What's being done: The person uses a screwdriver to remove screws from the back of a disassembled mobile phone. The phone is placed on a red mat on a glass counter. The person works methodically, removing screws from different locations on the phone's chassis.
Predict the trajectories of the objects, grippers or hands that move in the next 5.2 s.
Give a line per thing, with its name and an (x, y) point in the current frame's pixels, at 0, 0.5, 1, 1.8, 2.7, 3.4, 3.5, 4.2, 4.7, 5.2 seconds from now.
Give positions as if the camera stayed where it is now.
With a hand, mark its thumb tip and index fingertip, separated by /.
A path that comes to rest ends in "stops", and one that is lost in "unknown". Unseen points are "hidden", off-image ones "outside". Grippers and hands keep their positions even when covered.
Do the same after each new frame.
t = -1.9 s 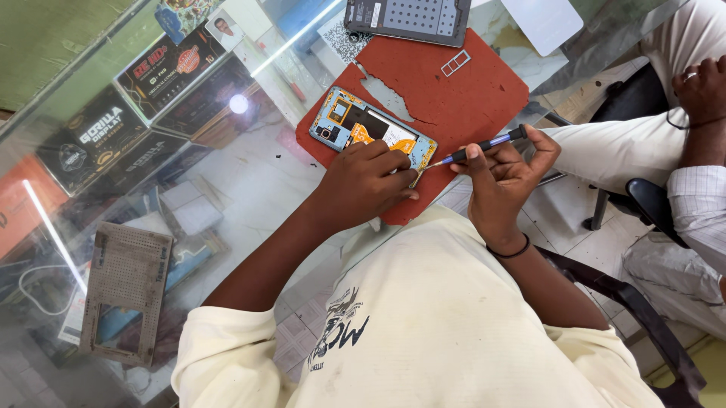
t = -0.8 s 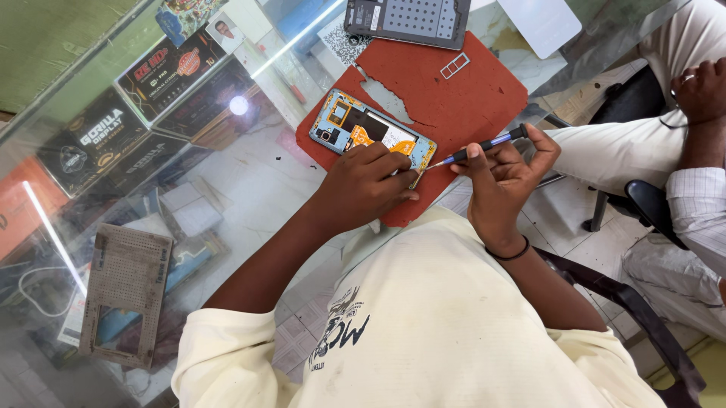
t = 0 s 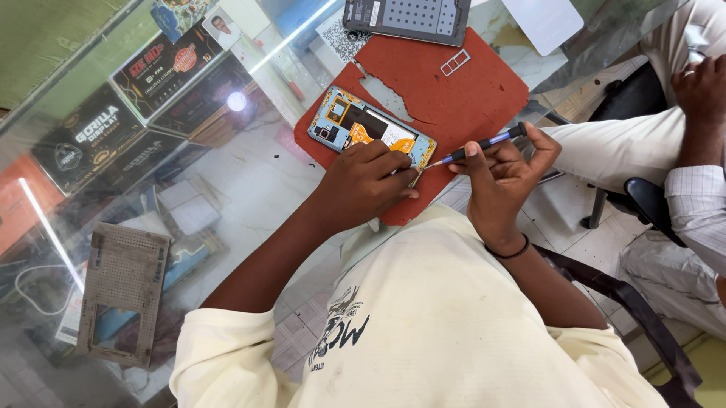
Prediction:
black and blue precision screwdriver: (476, 147) (474, 143) (474, 143) (476, 146) (480, 146) (474, 161) (474, 162) (442, 157) (430, 160) (433, 162)
left hand: (416, 197)/(412, 178) (416, 195)/(415, 174) (415, 196)/(416, 168) (416, 193)/(416, 171) (416, 197)/(411, 168) (418, 200)/(411, 171) (419, 199)/(412, 171) (430, 174)/(446, 128) (443, 176)/(440, 128) (440, 187)/(453, 119)
right hand: (472, 145)/(522, 124) (476, 141)/(518, 117) (480, 140)/(518, 118) (475, 143)/(523, 121) (474, 147)/(526, 127) (460, 168)/(514, 154) (460, 169)/(513, 155) (442, 166)/(460, 144) (438, 173)/(441, 152) (433, 172)/(440, 153)

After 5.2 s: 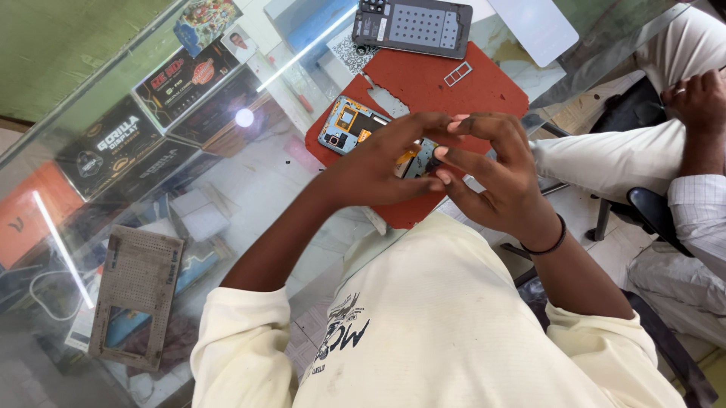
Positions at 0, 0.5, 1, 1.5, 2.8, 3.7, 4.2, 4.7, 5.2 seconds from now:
black and blue precision screwdriver: (436, 162) (438, 158) (442, 156) (442, 157) (438, 157) (444, 157) (441, 158) (444, 154) (449, 153)
left hand: (442, 186)/(453, 121) (434, 178)/(458, 119) (445, 178)/(453, 123) (442, 181)/(456, 120) (443, 178)/(452, 118) (432, 174)/(454, 117) (336, 67)/(321, 36) (317, 55)/(297, 30) (321, 56)/(300, 29)
right hand: (436, 173)/(442, 153) (442, 167)/(448, 149) (439, 170)/(451, 149) (439, 166)/(451, 148) (436, 169)/(449, 145) (439, 165)/(456, 146) (429, 167)/(452, 142) (438, 163)/(460, 138) (441, 163)/(464, 135)

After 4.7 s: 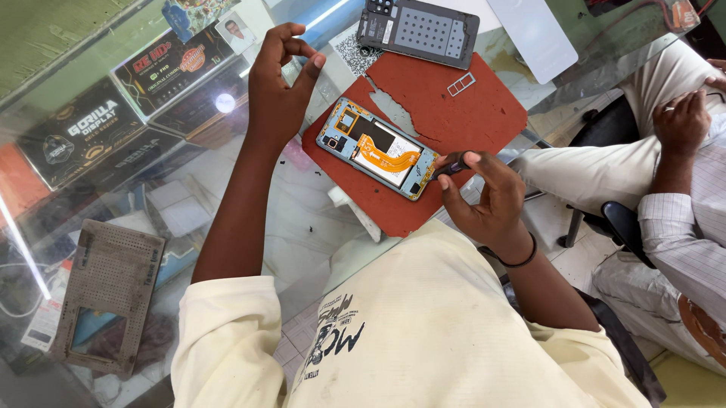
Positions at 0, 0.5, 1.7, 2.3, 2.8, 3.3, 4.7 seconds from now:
black and blue precision screwdriver: (450, 168) (455, 167) (466, 157) (461, 152) (457, 155) (445, 154) (454, 148)
right hand: (442, 176)/(469, 154) (444, 176)/(472, 151) (444, 164)/(488, 142) (450, 167)/(476, 144) (439, 160)/(470, 136) (443, 170)/(465, 144) (450, 160)/(473, 133)

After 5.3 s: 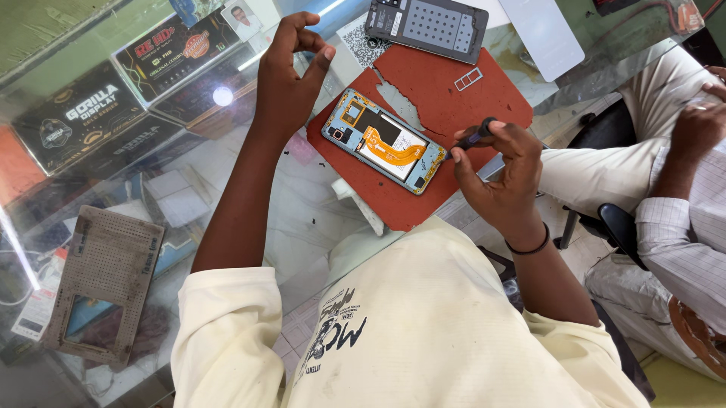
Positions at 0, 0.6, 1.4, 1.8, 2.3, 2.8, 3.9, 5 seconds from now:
black and blue precision screwdriver: (472, 138) (540, 139) (538, 149) (523, 155) (502, 154) (496, 152) (495, 153) (501, 156)
left hand: (334, 51)/(317, 21) (423, 165)/(431, 160) (435, 169)/(434, 163) (436, 168)/(440, 157) (432, 169)/(436, 162) (435, 167)/(438, 161) (431, 168)/(435, 163) (439, 164)/(444, 158)
right hand: (457, 151)/(495, 125) (533, 138)/(596, 129) (533, 151)/(589, 143) (517, 156)/(571, 149) (494, 154)/(545, 144) (493, 152)/(542, 134) (493, 151)/(538, 140) (496, 156)/(544, 152)

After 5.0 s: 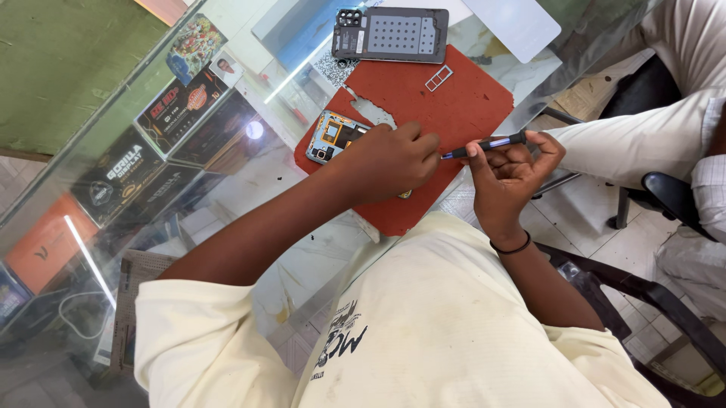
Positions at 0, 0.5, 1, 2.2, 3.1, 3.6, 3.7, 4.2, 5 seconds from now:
black and blue precision screwdriver: (479, 147) (476, 150) (477, 150) (475, 145) (488, 142) (498, 140) (499, 143) (498, 143) (468, 153)
left hand: (413, 166)/(416, 159) (412, 170)/(415, 164) (410, 170)/(413, 164) (413, 175)/(417, 168) (412, 177)/(418, 168) (411, 177)/(416, 161) (413, 174)/(419, 162) (419, 172)/(421, 162) (381, 205)/(367, 123)
right hand: (474, 148)/(523, 135) (470, 149)/(519, 137) (471, 152)/(520, 136) (470, 145)/(516, 125) (491, 139)/(539, 122) (502, 135)/(549, 123) (503, 137)/(552, 124) (499, 140)/(549, 125) (453, 164)/(503, 143)

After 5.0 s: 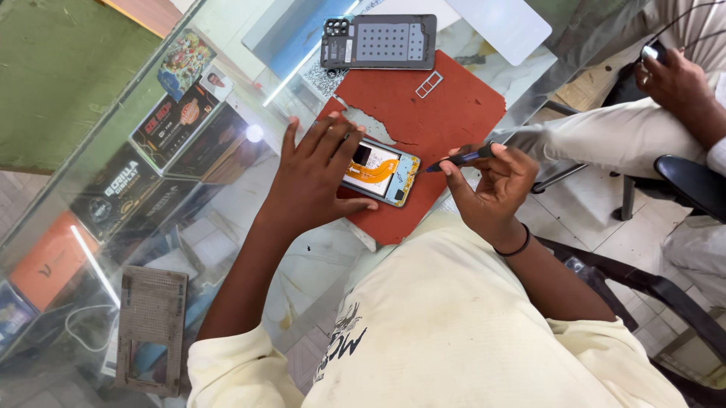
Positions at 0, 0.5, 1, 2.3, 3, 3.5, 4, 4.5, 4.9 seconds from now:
black and blue precision screwdriver: (461, 159) (456, 163) (455, 166) (456, 169) (397, 143) (314, 104) (306, 107) (308, 106) (295, 106)
left hand: (375, 212)/(359, 131) (364, 211)/(341, 126) (333, 157)/(322, 114) (276, 118)/(273, 109) (325, 184)/(301, 118) (323, 184)/(297, 121) stops
right hand: (446, 169)/(494, 150) (443, 171)/(487, 154) (446, 170)/(487, 159) (445, 175)/(487, 167) (392, 152)/(422, 130) (319, 115)/(318, 79) (312, 116)/(307, 82) (313, 116)/(309, 83) (308, 116)/(291, 80)

